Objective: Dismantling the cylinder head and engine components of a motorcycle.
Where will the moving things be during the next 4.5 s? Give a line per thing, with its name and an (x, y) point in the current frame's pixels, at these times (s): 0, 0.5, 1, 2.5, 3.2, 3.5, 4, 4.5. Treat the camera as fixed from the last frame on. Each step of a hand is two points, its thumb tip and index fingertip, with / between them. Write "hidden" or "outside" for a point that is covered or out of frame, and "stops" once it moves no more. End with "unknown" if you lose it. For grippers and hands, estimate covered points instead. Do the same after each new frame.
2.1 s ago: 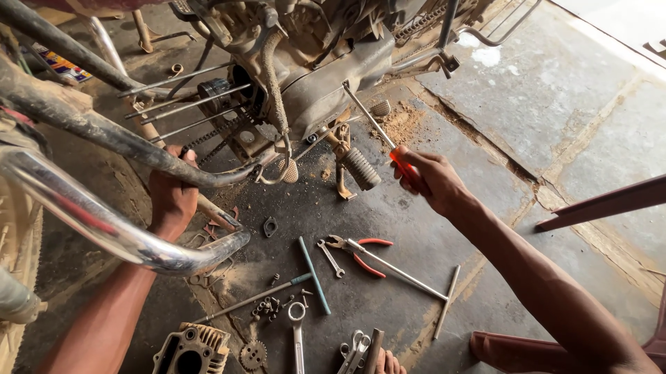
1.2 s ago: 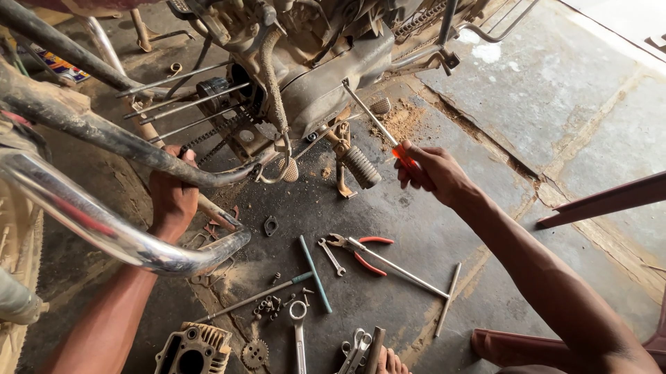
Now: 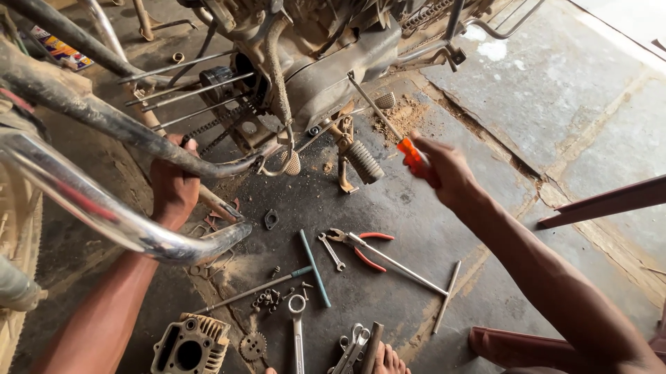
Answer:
right hand: (413, 134)/(407, 149) (407, 143)/(391, 161) (412, 138)/(397, 153) (410, 142)/(391, 164) (411, 145)/(405, 159) (413, 145)/(399, 157) (406, 149)/(402, 156) (406, 150)/(404, 157)

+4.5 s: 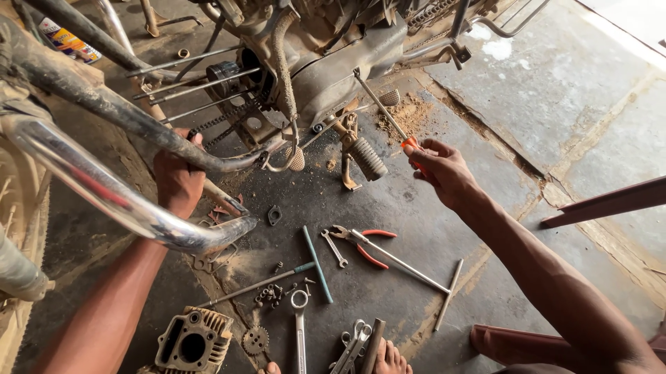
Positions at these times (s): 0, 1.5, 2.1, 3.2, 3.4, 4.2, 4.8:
black timing chain: (221, 125) (253, 128) stops
left hand: (200, 139)/(198, 147) (236, 236)/(237, 230) (391, 105)/(391, 118) (388, 98)/(382, 107) (389, 97)/(383, 105) (387, 108)/(392, 110) (382, 107)/(392, 110)
right hand: (413, 148)/(410, 155) (408, 149)/(412, 157) (413, 151)/(432, 144) (420, 158)/(426, 155) (421, 156)/(422, 154) (448, 139)/(420, 158) (418, 151)/(406, 156)

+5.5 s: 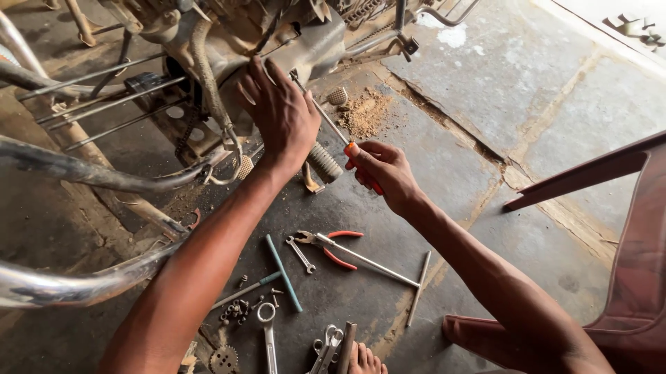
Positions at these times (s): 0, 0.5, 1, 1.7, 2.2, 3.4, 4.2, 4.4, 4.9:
orange-handled screwdriver: (341, 137) (346, 138) (347, 138) (347, 139) (352, 143) (379, 202) (380, 242) (376, 245) (374, 251)
grey engine side cover: (291, 71) (295, 69) (294, 68) (301, 74) (301, 72) (291, 84) stops
long cover screw: (295, 76) (303, 78) (301, 79) (302, 85) (303, 85) hidden hidden hidden (288, 274)
left hand: (308, 87)/(265, 56) (288, 107)/(261, 56) (288, 100)/(265, 62) (296, 113)/(273, 69) (289, 126)/(282, 70) (332, 109)/(332, 106) (305, 263)/(311, 266) (306, 267)/(312, 270) (305, 258)/(312, 253)
right hand: (355, 147)/(346, 152) (360, 148)/(351, 154) (360, 151)/(351, 155) (355, 164)/(361, 152) (365, 169)/(368, 158) (383, 204)/(391, 206) (388, 245)/(387, 236) (383, 247)/(386, 235) (380, 245)/(382, 232)

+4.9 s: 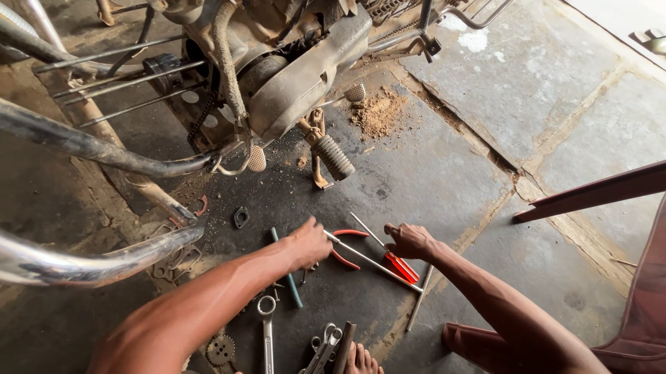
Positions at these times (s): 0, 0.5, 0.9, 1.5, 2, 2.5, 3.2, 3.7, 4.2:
left hand: (311, 254)/(319, 250) (297, 194)/(284, 185) (282, 149)/(245, 127) (282, 136)/(243, 119) (282, 135)/(243, 117) (277, 131)/(240, 113) (281, 131)/(240, 111) (282, 124)/(245, 113) (277, 115)/(246, 112)
right hand: (387, 247)/(390, 234) (386, 118)/(393, 108) (355, 40)/(365, 33) (343, 49)/(361, 36) (356, 39)/(366, 36) (351, 42)/(364, 39) (352, 40)/(368, 33) (354, 36)/(368, 31) (352, 34)/(365, 29)

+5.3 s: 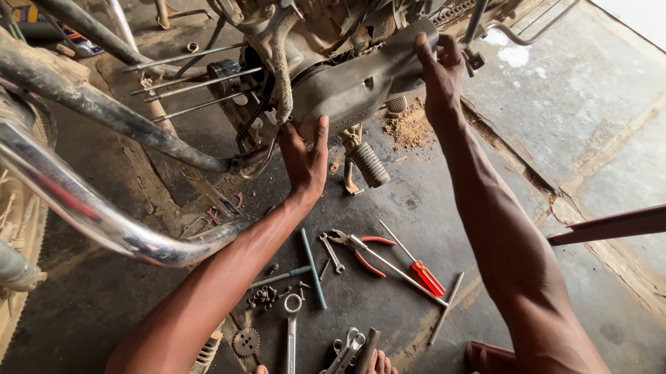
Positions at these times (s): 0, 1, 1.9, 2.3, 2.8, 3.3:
grey engine side cover: (359, 85) (386, 120) (352, 204) (349, 258) (300, 259) (301, 257)
left hand: (327, 119)/(298, 118) (377, 169)/(358, 172) (343, 278)/(331, 278) (315, 299)/(311, 327) (256, 253)/(254, 271) (274, 261)/(260, 276)
right hand: (419, 41)/(424, 50) (440, 31)/(433, 40) (385, 149)/(387, 143) (365, 210)/(380, 202) (333, 267)/(346, 257) (335, 231)/(344, 232)

